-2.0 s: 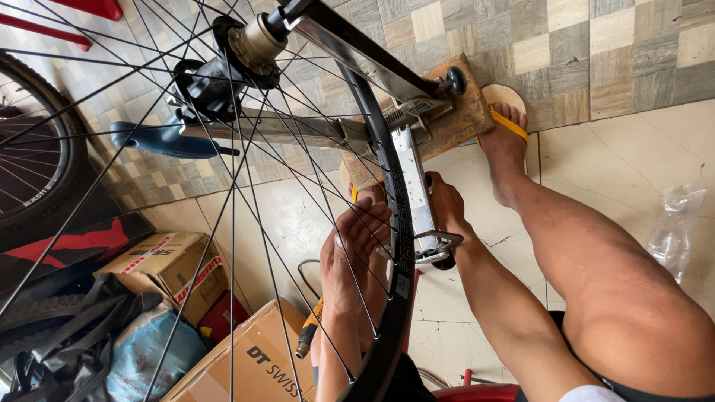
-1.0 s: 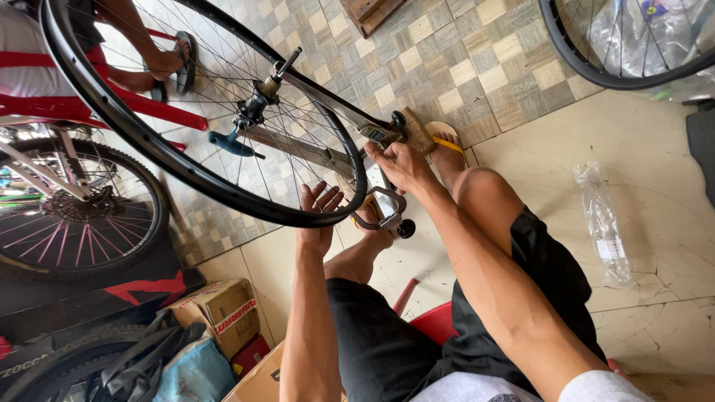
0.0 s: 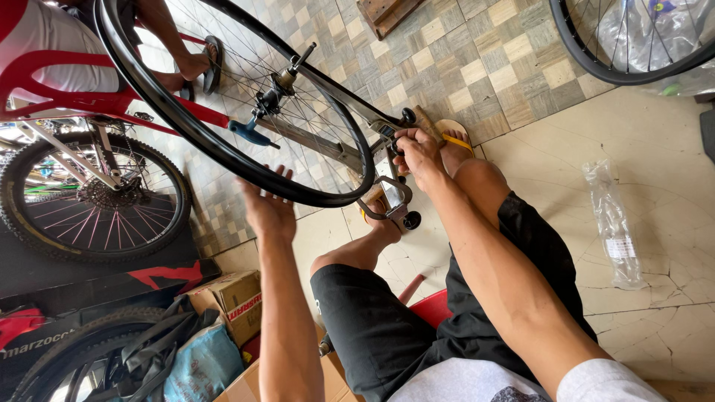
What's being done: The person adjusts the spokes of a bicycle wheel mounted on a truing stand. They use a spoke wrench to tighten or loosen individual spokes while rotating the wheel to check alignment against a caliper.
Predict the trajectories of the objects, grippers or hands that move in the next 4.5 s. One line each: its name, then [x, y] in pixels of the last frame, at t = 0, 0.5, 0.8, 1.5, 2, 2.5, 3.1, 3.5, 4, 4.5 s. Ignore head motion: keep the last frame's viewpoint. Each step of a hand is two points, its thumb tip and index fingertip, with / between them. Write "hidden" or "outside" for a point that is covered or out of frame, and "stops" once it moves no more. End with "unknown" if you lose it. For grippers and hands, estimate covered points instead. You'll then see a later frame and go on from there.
left hand: [237, 182]/[264, 169] [302, 185]/[316, 177] [258, 178]/[289, 168] [298, 183]/[320, 176] [220, 179]/[257, 165] [254, 188]/[285, 184] [284, 184]/[308, 182] [239, 170]/[276, 160] [235, 168]/[265, 162] [302, 176]/[337, 180]
right hand: [400, 143]/[397, 136] [395, 145]/[395, 136] [391, 148]/[389, 137] [387, 152]/[390, 140] [389, 152]/[390, 141] [388, 151]/[390, 141] [388, 152]/[389, 141] [390, 152]/[390, 141] stops

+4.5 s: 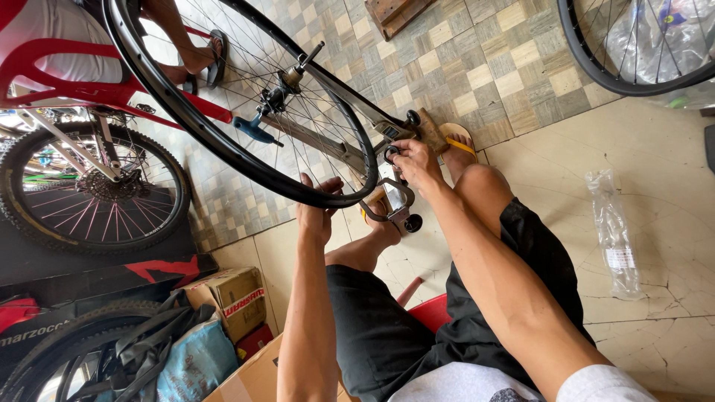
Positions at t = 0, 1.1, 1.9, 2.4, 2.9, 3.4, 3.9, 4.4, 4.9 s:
black spoked bicycle wheel without tire: [279, 94] [284, 94] [302, 95] [298, 94] [300, 95] [305, 96] stops
small black spoke wrench: [391, 154] [385, 159] [369, 179] [369, 181] [367, 180] [376, 173] [371, 178] [372, 182] [385, 170]
left hand: [301, 176]/[336, 182] [313, 178]/[332, 183] [366, 171]/[368, 173] [368, 173]/[360, 190] [355, 169]/[359, 187] [366, 176]/[368, 178] [370, 177]/[371, 191] [366, 170]/[368, 186] [352, 171]/[360, 180]
right hand: [393, 158]/[394, 147] [389, 161]/[393, 159] [369, 181]/[376, 181] [371, 180]/[372, 177] [370, 179]/[372, 179] [375, 177]/[384, 177] [370, 181]/[375, 180] [373, 182]/[374, 181] [384, 175]/[393, 174]

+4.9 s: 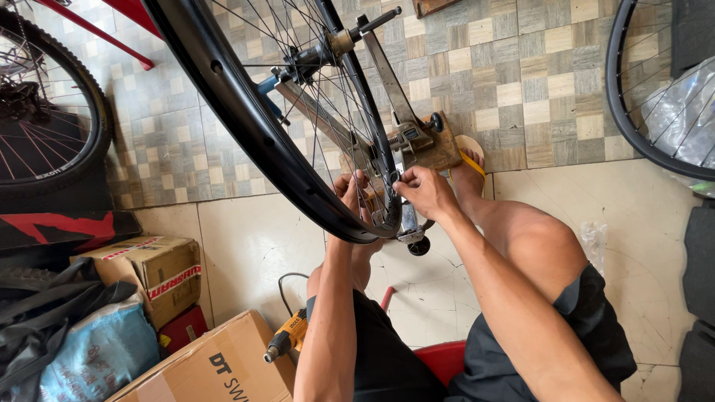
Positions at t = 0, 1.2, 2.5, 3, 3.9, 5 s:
black spoked bicycle wheel without tire: [314, 59] [311, 60] [310, 60] [308, 60] [304, 59] [300, 56]
small black spoke wrench: [394, 179] [386, 181] [381, 192] [384, 174] [393, 163] [396, 162]
left hand: [357, 174]/[363, 184] [350, 167]/[362, 176] [379, 180]/[368, 198] [348, 159]/[356, 155] [345, 160]/[352, 157] [310, 142]/[305, 132]
right hand: [395, 186]/[402, 185] [392, 185]/[396, 182] [385, 195]/[382, 188] [390, 178]/[393, 176] [394, 169]/[397, 168] [400, 168]/[405, 165]

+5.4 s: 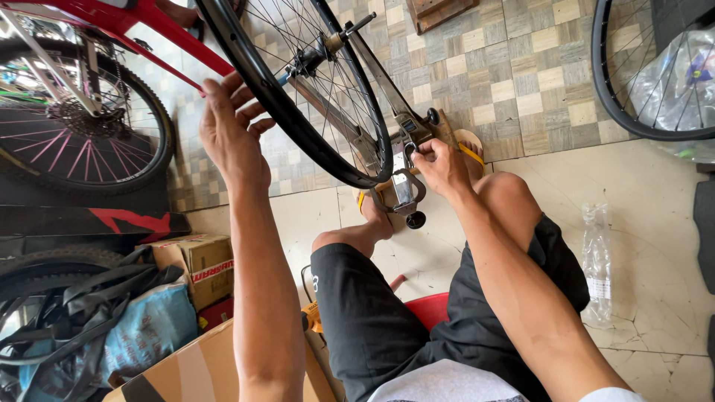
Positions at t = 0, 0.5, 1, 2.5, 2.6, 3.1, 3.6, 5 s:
left hand: [213, 87]/[244, 80] [281, 87]/[255, 90] [315, 138]/[292, 136] [321, 132]/[295, 135] [311, 123]/[285, 127] [347, 158]/[323, 159] [347, 159]/[325, 158] [325, 138]/[295, 137]

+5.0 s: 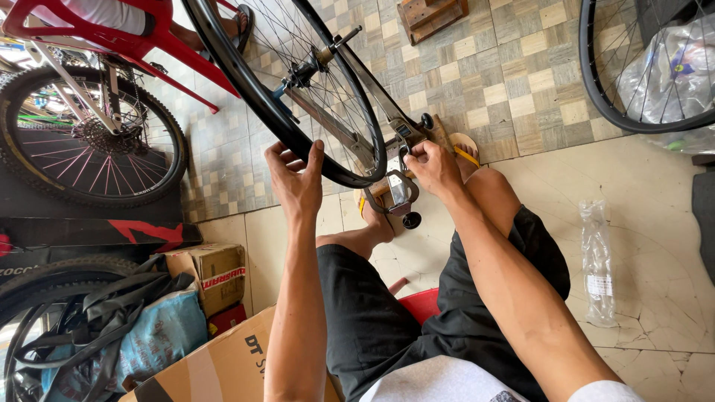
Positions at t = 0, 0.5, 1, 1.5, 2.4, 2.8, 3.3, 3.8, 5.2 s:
black spoked bicycle wheel without tire: [306, 70] [304, 71] [304, 72] [304, 71] [305, 71] [305, 71] [307, 73] [305, 70] [282, 84]
small black spoke wrench: [404, 153] [403, 153] [403, 154] [403, 152] [406, 151] [404, 151] [406, 152] [409, 151] [405, 196]
left hand: [319, 143]/[293, 144] [320, 145]/[296, 147] [333, 158]/[310, 159] [346, 169]/[328, 169] [318, 146]/[300, 148] [357, 174]/[339, 172] [332, 152]/[311, 155] [337, 155]/[317, 156] [319, 153]/[317, 144]
right hand: [406, 157]/[413, 156] [405, 158]/[413, 157] [406, 158]/[412, 157] [405, 157]/[413, 155] [407, 156]/[415, 155] [407, 156]/[414, 156] [408, 157]/[415, 156] [411, 156]/[419, 155] [408, 204]/[416, 196]

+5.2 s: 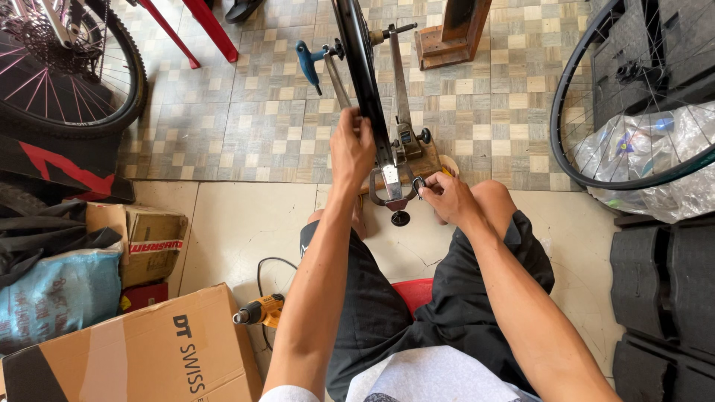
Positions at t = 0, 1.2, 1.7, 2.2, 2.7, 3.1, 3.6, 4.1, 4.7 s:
black spoked bicycle wheel without tire: [357, 45] [358, 43] [358, 45] [358, 46] [360, 48] [361, 51] [359, 78] stops
small black spoke wrench: [419, 184] [421, 185] [420, 185] [421, 185] [420, 187] [422, 171] [398, 166] [393, 170] [389, 169]
left hand: [367, 118]/[363, 112] [371, 118]/[361, 107] [373, 126]/[366, 117] [365, 108]/[358, 103] [368, 115]/[364, 113] [355, 123]/[361, 127] [381, 168]/[380, 168] [384, 165]/[383, 165] [380, 160]/[375, 159]
right hand: [423, 190]/[427, 188] [425, 191]/[429, 189] [424, 192]/[429, 191] [425, 192]/[429, 191] [425, 194]/[430, 194] [422, 173]/[427, 173] [399, 170]/[403, 172] [394, 174]/[398, 174] [393, 169]/[383, 173]

